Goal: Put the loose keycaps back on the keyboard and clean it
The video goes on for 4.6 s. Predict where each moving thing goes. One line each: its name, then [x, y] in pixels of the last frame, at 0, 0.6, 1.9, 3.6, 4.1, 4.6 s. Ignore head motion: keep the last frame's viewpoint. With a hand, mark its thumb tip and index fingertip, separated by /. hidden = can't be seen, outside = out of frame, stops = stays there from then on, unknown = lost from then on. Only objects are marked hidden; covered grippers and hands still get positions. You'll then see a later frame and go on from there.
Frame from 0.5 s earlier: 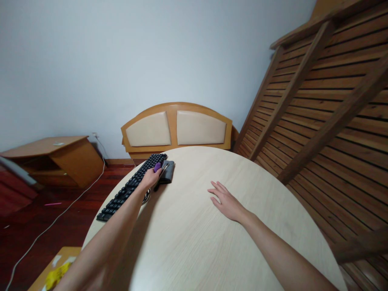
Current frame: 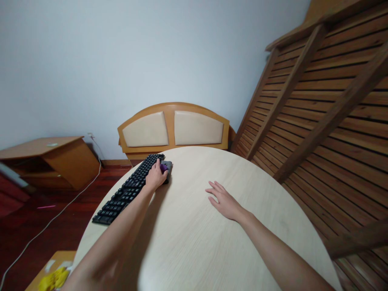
left hand: [166, 171]/[158, 160] [170, 179]/[167, 167] [188, 203]/[187, 189] unknown
right hand: [210, 198]/[206, 192] [210, 197]/[207, 190] [208, 196]/[209, 182] stops

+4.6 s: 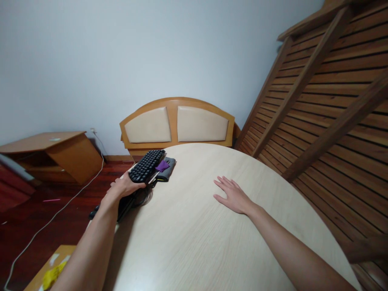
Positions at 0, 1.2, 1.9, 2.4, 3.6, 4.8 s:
black keyboard: hidden [185, 206] [209, 212] [208, 205] [227, 192] [211, 194]
right hand: [214, 196]/[214, 182] [217, 190]/[216, 179] [218, 189]/[218, 180] [203, 228]/[198, 203] [243, 216]/[225, 198] [214, 197]/[213, 180]

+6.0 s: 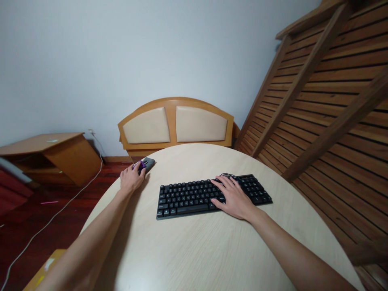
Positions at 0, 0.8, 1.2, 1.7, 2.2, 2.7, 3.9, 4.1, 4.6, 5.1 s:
purple cloth: [141, 165] [142, 161] [172, 185] [195, 216] [206, 219] [198, 217] [196, 212] [196, 214] [153, 185] [162, 188]
left hand: [145, 169]/[141, 163] [144, 170]/[144, 163] [171, 187]/[169, 182] [190, 210]/[191, 206] [198, 218]/[200, 209] [192, 211]/[197, 208] [194, 209]/[192, 204] [195, 213]/[193, 205] [155, 188]/[157, 184] [165, 190]/[166, 187]
right hand: [213, 198]/[211, 181] [213, 199]/[211, 181] [214, 200]/[213, 184] [203, 210]/[201, 209] [205, 209]/[204, 202] [205, 219]/[201, 201] [205, 212]/[199, 206] [202, 213]/[199, 209] [214, 210]/[210, 185] [215, 213]/[212, 185]

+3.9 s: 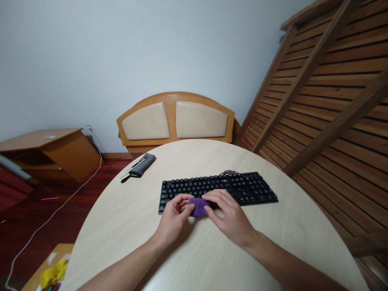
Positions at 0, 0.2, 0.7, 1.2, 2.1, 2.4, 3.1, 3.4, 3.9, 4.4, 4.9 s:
purple cloth: [199, 207] [199, 209] [154, 180] [163, 184] [169, 174] [165, 174] [167, 175] [165, 175] [167, 177] [164, 170] [166, 173]
left hand: [196, 204]/[194, 199] [198, 208]/[195, 200] [156, 183]/[158, 180] [166, 185]/[167, 183] [170, 177]/[173, 176] [168, 175]/[170, 174] [169, 177]/[173, 175] [167, 175]/[170, 175] [167, 179]/[171, 177] [166, 172]/[168, 169] [169, 174]/[171, 171]
right hand: [207, 207]/[201, 201] [205, 208]/[201, 204] [216, 205]/[212, 180] [216, 208]/[214, 181] [215, 185]/[215, 170] [219, 180]/[216, 170] stops

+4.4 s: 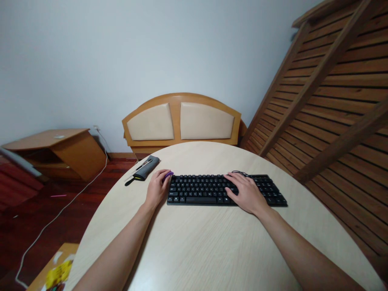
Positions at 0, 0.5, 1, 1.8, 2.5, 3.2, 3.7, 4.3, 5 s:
purple cloth: [168, 175] [171, 177] [168, 177] [167, 176] [177, 180] [176, 180] [175, 180] [169, 176] [168, 179]
left hand: [170, 176]/[172, 173] [173, 178]/[175, 175] [171, 177]/[172, 174] [170, 177]/[173, 175] [181, 182]/[181, 176] [179, 183]/[180, 177] [177, 179]/[179, 177] [170, 176]/[170, 172] [173, 180]/[174, 176]

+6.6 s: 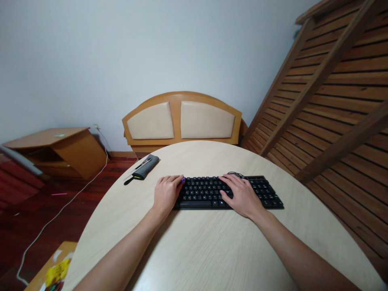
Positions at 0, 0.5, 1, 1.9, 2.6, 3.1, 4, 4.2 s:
purple cloth: [182, 180] [183, 180] [187, 183] [180, 187] [181, 188] [193, 199] [187, 200] [188, 200]
left hand: [183, 182]/[186, 179] [182, 182]/[185, 178] [187, 184]/[190, 182] [178, 189]/[184, 185] [181, 191]/[185, 186] [191, 203]/[196, 194] [185, 204]/[192, 196] [190, 203]/[192, 199]

